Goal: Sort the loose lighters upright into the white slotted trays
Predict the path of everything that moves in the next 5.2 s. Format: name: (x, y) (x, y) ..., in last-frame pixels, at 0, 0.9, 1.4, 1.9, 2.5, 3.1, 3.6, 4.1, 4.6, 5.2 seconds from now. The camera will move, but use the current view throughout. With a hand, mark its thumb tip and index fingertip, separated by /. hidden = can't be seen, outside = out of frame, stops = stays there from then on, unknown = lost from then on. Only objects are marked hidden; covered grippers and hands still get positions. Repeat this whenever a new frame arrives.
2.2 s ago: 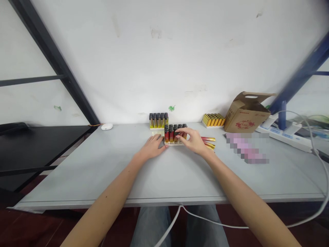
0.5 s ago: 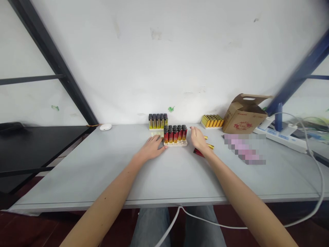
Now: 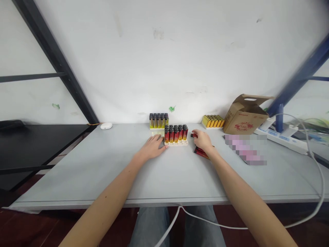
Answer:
red and gold lighter: (196, 136) (192, 130) (189, 134) (191, 134) (194, 134) (193, 134) (188, 131) (181, 136) stops
right hand: (196, 138)/(192, 132) (191, 123)/(189, 123) (186, 128)/(185, 129) (192, 125)/(194, 133) (196, 126)/(196, 131) (195, 125)/(193, 132) (186, 128)/(185, 127) (181, 135)/(180, 133) (181, 135)/(180, 133) (195, 130)/(190, 126)

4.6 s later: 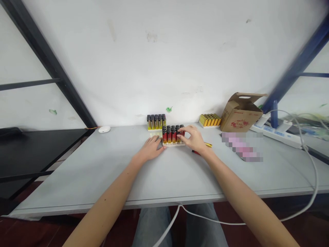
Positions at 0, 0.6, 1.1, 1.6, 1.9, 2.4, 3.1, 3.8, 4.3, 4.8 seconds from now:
red and gold lighter: hidden hidden (200, 141) (197, 137) (197, 129) (194, 131) (196, 131) (193, 130) (188, 130) (184, 136)
right hand: (179, 135)/(177, 133) (192, 130)/(188, 126) (197, 140)/(197, 139) (194, 136)/(195, 137) (193, 130)/(196, 130) (194, 120)/(194, 129) (196, 122)/(197, 130) (195, 122)/(192, 127) (186, 126)/(186, 125) (185, 131)/(183, 129)

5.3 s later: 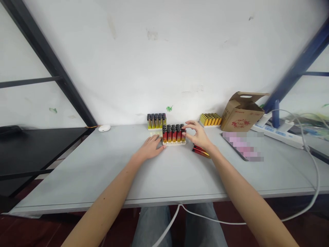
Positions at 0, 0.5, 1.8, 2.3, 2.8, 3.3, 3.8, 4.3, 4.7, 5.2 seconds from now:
red and gold lighter: hidden hidden hidden (193, 129) (190, 131) (190, 131) (182, 133) (172, 137) stops

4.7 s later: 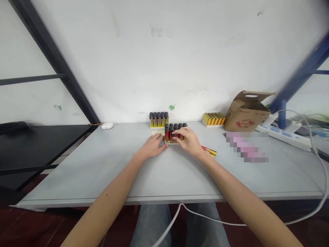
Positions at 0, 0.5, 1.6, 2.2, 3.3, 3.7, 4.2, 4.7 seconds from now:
red and gold lighter: (209, 154) (209, 154) (201, 151) hidden (200, 125) (197, 126) (201, 125) (199, 125)
red and gold lighter: (209, 150) (209, 150) (203, 147) hidden (201, 134) stops
right hand: (174, 137)/(171, 135) (173, 138)/(170, 135) (192, 148)/(198, 138) (188, 132)/(188, 127) (201, 115)/(197, 119) (199, 113)/(197, 124) (202, 116)/(202, 126) (201, 116)/(200, 126)

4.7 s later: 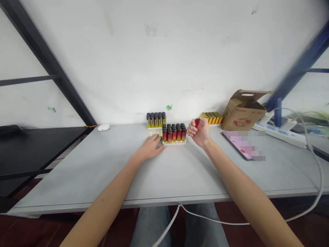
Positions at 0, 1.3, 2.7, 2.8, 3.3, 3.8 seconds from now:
red and gold lighter: (196, 126) (175, 136) stops
red and gold lighter: (197, 135) (197, 135) (194, 134) (194, 134) (197, 124) (195, 124)
right hand: (198, 116)/(197, 126) (174, 137)/(173, 134) (192, 135)/(193, 137) (192, 134)/(192, 135) (200, 114)/(196, 120) (199, 112)/(193, 121)

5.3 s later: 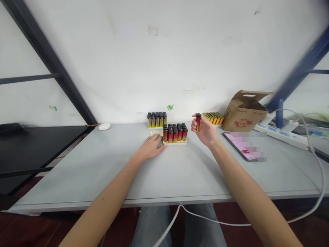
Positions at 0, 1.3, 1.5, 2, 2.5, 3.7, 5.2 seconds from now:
red and gold lighter: (198, 123) (180, 137) stops
left hand: (165, 145)/(164, 139) (166, 144)/(164, 133) (166, 140)/(161, 125) (165, 139)/(167, 128) (166, 140)/(167, 128) (167, 142)/(164, 125) (167, 135)/(164, 125)
right hand: (200, 114)/(194, 118) (181, 134)/(181, 122) (179, 136)/(184, 120) (178, 138)/(184, 121) (182, 133)/(181, 123) (191, 126)/(186, 126) (183, 127)/(178, 123)

